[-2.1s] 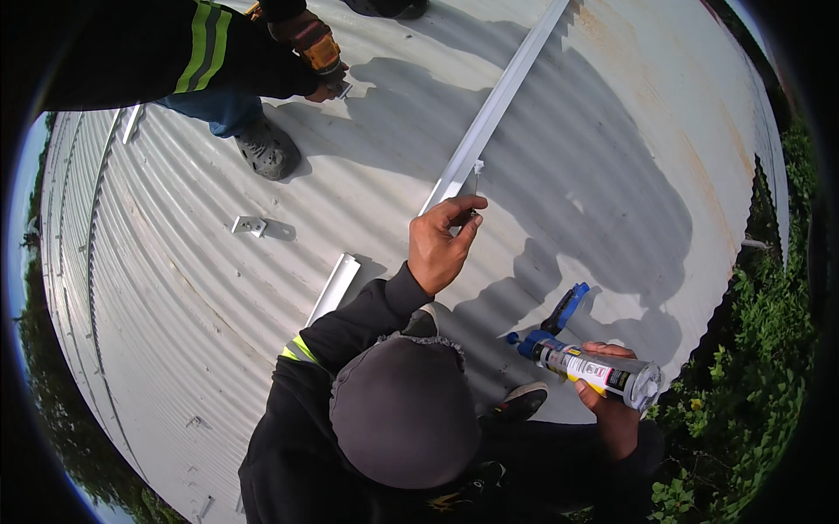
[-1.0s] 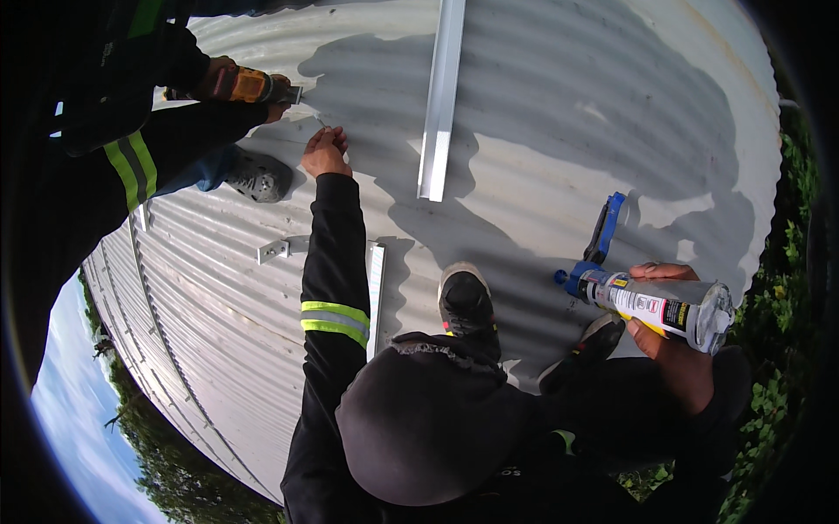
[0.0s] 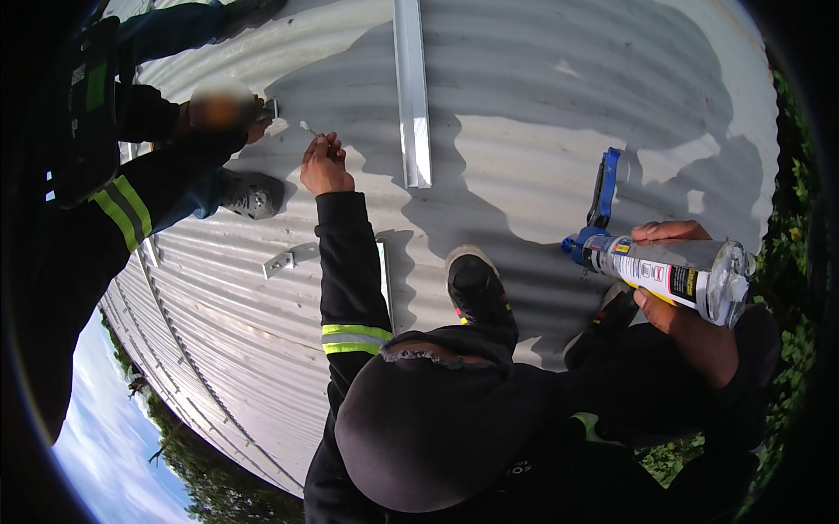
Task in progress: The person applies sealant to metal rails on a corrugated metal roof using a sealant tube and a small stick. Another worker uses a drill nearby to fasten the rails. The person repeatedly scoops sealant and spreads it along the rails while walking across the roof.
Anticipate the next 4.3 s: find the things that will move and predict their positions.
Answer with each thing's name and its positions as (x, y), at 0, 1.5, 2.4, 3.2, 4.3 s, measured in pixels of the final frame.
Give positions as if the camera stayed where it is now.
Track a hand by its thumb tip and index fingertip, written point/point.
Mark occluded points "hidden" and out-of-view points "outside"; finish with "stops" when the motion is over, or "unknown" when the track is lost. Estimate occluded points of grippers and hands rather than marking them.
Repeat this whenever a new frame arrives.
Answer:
blue caulking gun with sealant tube: (652, 266) (649, 271) (646, 269) (637, 314) (637, 321)
small stick with white tip: (311, 130) hidden (361, 117) (607, 187) (609, 188)
left hand: (319, 137)/(318, 133) (285, 119)/(291, 116) (371, 142)/(372, 135) (590, 212)/(602, 206) (589, 218)/(603, 210)
right hand: (640, 297)/(650, 242) (638, 299)/(645, 245) (638, 299)/(645, 243) (615, 347)/(624, 286) (617, 348)/(625, 288)

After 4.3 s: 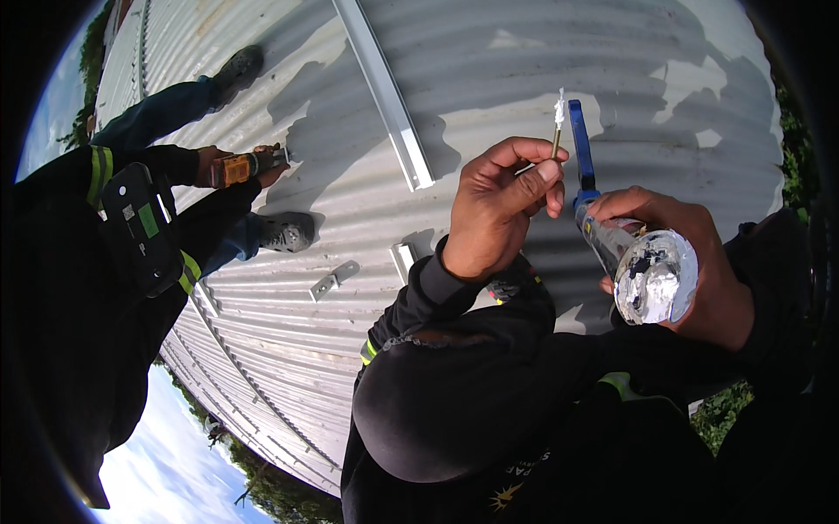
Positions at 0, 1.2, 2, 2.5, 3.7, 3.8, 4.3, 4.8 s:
blue caulking gun with sealant tube: (629, 253) (618, 244) (617, 243) (614, 239) (597, 185) (596, 188) (599, 192) (608, 202)
small stick with white tip: (557, 131) (549, 122) (547, 119) (544, 117) (525, 132) (534, 145) (550, 128) (568, 136)
left hand: (546, 165)/(561, 153) (538, 156)/(552, 144) (537, 152)/(553, 141) (535, 149)/(550, 140) (512, 161)/(513, 142) (523, 165)/(524, 144) (541, 146)/(552, 135) (560, 155)/(578, 147)
right hand: (617, 287)/(604, 222) (607, 283)/(593, 222) (606, 284)/(593, 221) (603, 286)/(589, 218) (589, 231)/(588, 183) (589, 231)/(588, 185) (589, 229)/(576, 162) (591, 245)/(576, 160)

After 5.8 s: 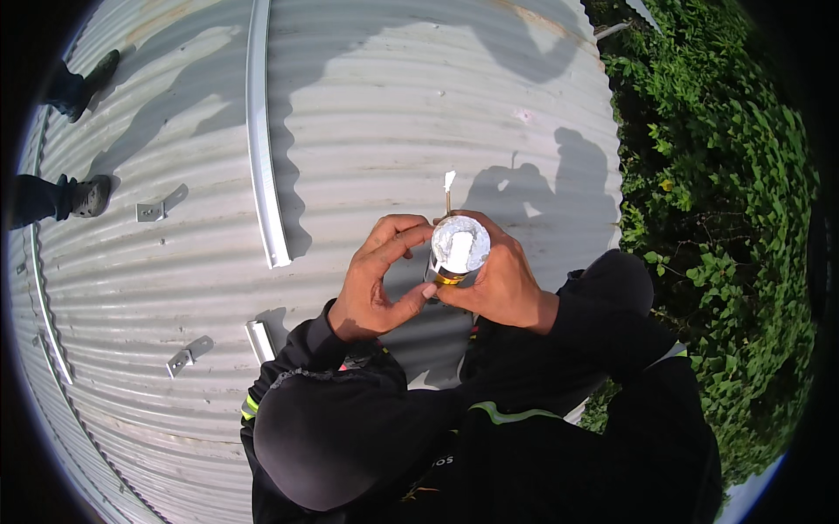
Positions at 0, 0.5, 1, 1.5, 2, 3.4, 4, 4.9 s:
blue caulking gun with sealant tube: (455, 254) (421, 260) (444, 276) (424, 271) (428, 278) (420, 271) (418, 260) (418, 259)
small stick with white tip: (448, 196) (478, 198) (531, 269) (525, 280) (494, 278) (507, 273) (512, 250) (512, 242)
left hand: (430, 286)/(435, 231) (446, 281)/(428, 238) (458, 300)/(452, 257) (443, 284)/(434, 242) (453, 288)/(443, 245) (480, 273)/(452, 242) (474, 261)/(449, 229) (463, 259)/(438, 228)
right hand: (440, 287)/(439, 238) (483, 261)/(486, 232) (543, 260)/(565, 269) (538, 281)/(543, 270) (536, 277)/(522, 264) (533, 253)/(544, 303) (540, 229)/(559, 279) (525, 257)/(508, 277)

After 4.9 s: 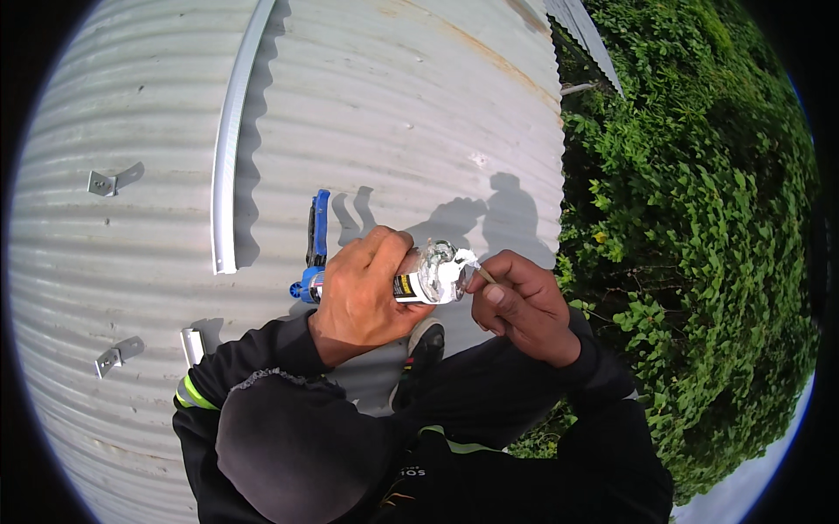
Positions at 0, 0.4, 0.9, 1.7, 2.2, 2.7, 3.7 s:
blue caulking gun with sealant tube: (383, 278) (380, 271) (384, 269) (309, 174) (184, 517) hidden (169, 260)
small stick with white tip: (481, 270) (480, 271) (561, 245) (537, 271) (495, 358) (649, 338) (668, 180)
left hand: (425, 282)/(409, 249) (423, 274)/(409, 242) (410, 287)/(406, 240) (344, 196)/(329, 173) (213, 506)/(187, 493) outside (249, 237)/(210, 276)
right hand: (493, 284)/(473, 302) (499, 274)/(474, 289) (573, 247)/(539, 269) (539, 285)/(530, 286) (494, 372)/(487, 375) (648, 348)/(644, 350) (670, 188)/(666, 188)

